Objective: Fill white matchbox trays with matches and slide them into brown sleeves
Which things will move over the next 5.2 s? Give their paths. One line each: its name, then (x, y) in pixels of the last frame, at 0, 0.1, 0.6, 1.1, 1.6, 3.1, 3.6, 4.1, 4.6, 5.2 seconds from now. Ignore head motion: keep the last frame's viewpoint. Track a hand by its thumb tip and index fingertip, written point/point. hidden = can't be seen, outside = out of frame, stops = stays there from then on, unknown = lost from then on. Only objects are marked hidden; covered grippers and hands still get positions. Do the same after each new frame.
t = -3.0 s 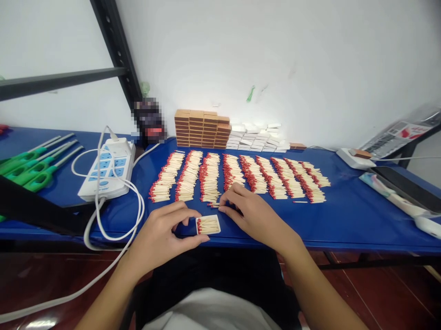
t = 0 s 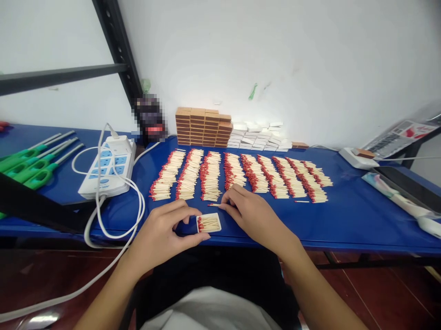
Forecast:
small bunch of red-tipped matches: (216, 204) (215, 206) (209, 220) (208, 222) hidden hidden hidden hidden hidden hidden
right hand: (222, 203)/(224, 207) (222, 204)/(224, 207) (216, 220)/(217, 222) (216, 219)/(216, 224) (217, 203)/(217, 204) (220, 214)/(222, 219) (219, 203)/(216, 202) (217, 202)/(215, 201) (216, 205)/(219, 208) (216, 205)/(216, 205)

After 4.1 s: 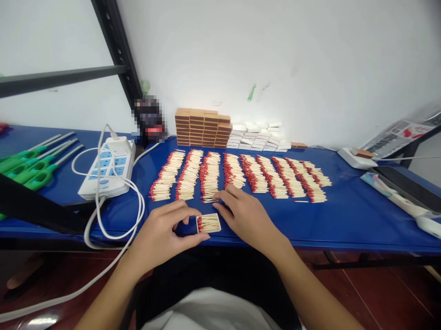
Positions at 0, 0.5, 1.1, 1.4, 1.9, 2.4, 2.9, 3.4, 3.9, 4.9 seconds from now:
small bunch of red-tipped matches: (209, 201) (210, 204) (212, 204) (211, 208) (209, 218) hidden hidden hidden hidden hidden
small bunch of red-tipped matches: hidden hidden hidden hidden (211, 200) (210, 201) (210, 200) (212, 204) (208, 202) (208, 217)
right hand: (217, 203)/(215, 202) (216, 205)/(219, 209) (216, 206)/(216, 206) (217, 206)/(218, 208) (215, 216)/(216, 215) (218, 200)/(217, 202) (218, 200)/(216, 202) (218, 202)/(219, 206) (214, 202)/(211, 200) (214, 217)/(215, 219)

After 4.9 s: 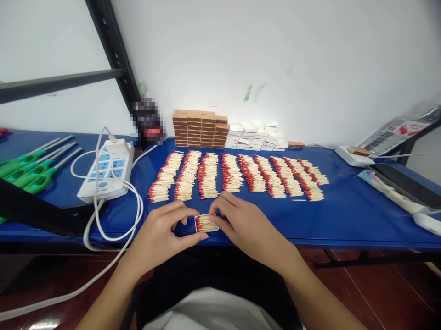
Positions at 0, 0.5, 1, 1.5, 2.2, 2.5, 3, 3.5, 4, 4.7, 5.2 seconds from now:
right hand: (212, 217)/(212, 219) (207, 223)/(205, 226) (207, 224)/(205, 226) (207, 225)/(211, 228) (208, 225)/(214, 228) (210, 223)/(212, 225) (208, 216)/(211, 220) (217, 198)/(219, 202) (219, 204)/(221, 207) (216, 202)/(216, 204) (216, 204)/(216, 203)

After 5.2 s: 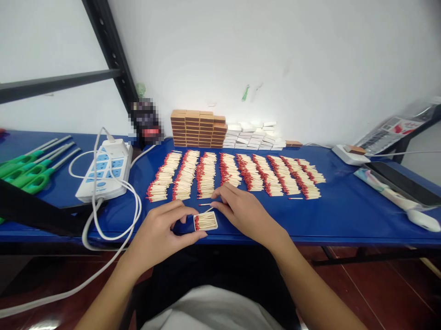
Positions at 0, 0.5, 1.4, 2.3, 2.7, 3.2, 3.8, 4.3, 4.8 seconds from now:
small bunch of red-tipped matches: (206, 204) (209, 206) (206, 220) hidden hidden hidden hidden hidden hidden
small bunch of red-tipped matches: hidden hidden hidden hidden (206, 201) (205, 203) (205, 206) (205, 218) hidden
right hand: (215, 203)/(214, 202) (215, 203)/(217, 206) (211, 219)/(213, 221) (209, 213)/(213, 216) (216, 200)/(215, 202) (214, 203)/(215, 207) (213, 204)/(214, 206) (215, 216)/(216, 219) (216, 201)/(217, 204)

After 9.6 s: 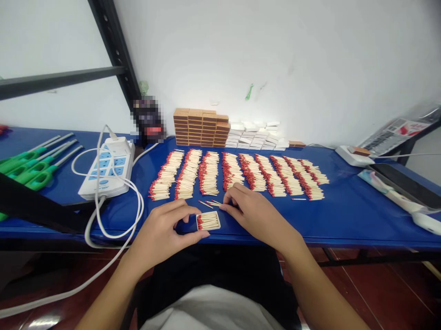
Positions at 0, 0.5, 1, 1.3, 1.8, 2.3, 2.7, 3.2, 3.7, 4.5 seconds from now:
small bunch of red-tipped matches: (213, 204) (213, 205) (214, 207) (214, 207) (215, 205) (215, 205) (215, 206) (215, 207) (209, 216) hidden
right hand: (223, 204)/(226, 207) (221, 205)/(224, 208) (220, 205)/(223, 210) (220, 207)/(221, 208) (223, 204)/(225, 209) (220, 207)/(223, 209) (220, 206)/(224, 209) (219, 208)/(224, 210) (218, 211)/(221, 213) (207, 219)/(208, 223)

